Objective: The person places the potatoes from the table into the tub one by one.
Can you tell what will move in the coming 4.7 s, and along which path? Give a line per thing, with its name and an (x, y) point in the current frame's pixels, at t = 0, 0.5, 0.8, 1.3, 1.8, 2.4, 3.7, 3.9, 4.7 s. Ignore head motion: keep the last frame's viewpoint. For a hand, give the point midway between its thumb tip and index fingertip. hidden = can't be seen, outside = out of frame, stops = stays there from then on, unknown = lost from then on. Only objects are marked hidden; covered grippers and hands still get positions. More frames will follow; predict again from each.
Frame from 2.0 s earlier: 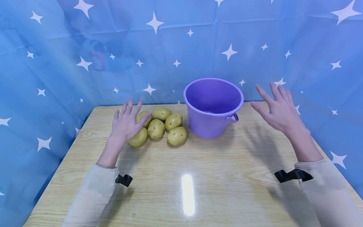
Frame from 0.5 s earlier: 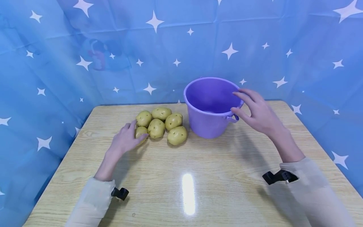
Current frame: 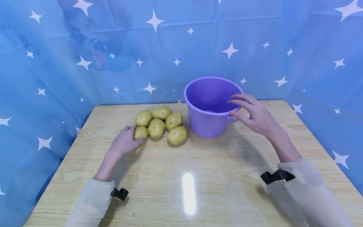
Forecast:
yellow potato: (140, 134) (140, 134) (139, 133) (138, 128) (138, 120) (142, 111) (163, 98) (166, 97) (182, 90)
left hand: (144, 131) (145, 132) (144, 132) (143, 127) (142, 119) (147, 109) (170, 97) (173, 95) (188, 88)

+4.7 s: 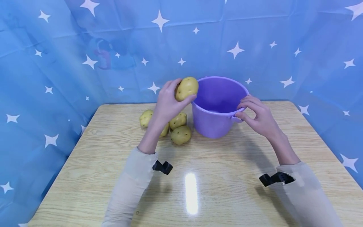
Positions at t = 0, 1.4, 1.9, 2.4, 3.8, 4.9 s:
yellow potato: (187, 90) (210, 92) (223, 110) hidden hidden hidden
left hand: (193, 87) (217, 89) (215, 92) (213, 93) (194, 96) (176, 99)

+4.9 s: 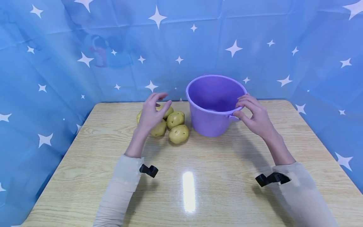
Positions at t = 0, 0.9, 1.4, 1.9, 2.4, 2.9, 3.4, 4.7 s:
yellow potato: (140, 117) (140, 117) (140, 117) (140, 117) (140, 117) (146, 116) (146, 116) (144, 111)
left hand: (174, 98) (161, 102) (156, 104) (153, 107) (150, 110) (149, 113) (149, 113) (147, 108)

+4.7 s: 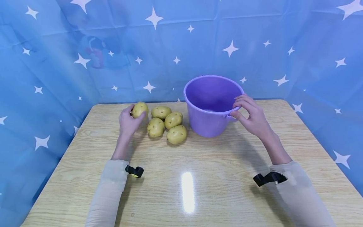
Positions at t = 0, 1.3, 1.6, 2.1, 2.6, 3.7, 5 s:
yellow potato: (140, 111) (150, 100) (153, 97) (160, 93) (167, 88) (186, 85) (205, 104)
left hand: (144, 109) (154, 97) (157, 94) (165, 91) (171, 86) (191, 82) (209, 89)

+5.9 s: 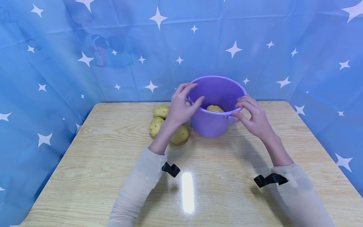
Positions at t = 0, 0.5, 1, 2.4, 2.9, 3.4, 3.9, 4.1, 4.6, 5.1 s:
left hand: (204, 90) (194, 93) (186, 96) (169, 110) (166, 114) (164, 118) (164, 122) stops

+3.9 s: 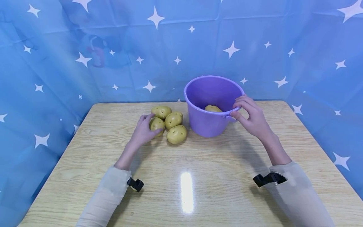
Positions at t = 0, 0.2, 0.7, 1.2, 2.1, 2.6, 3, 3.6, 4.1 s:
yellow potato: (157, 126) (157, 126) (157, 126) (155, 125) (157, 114) (163, 106) (164, 101) (172, 94) (182, 89)
left hand: (163, 122) (163, 123) (162, 125) (162, 124) (166, 112) (173, 104) (174, 98) (182, 92) (191, 87)

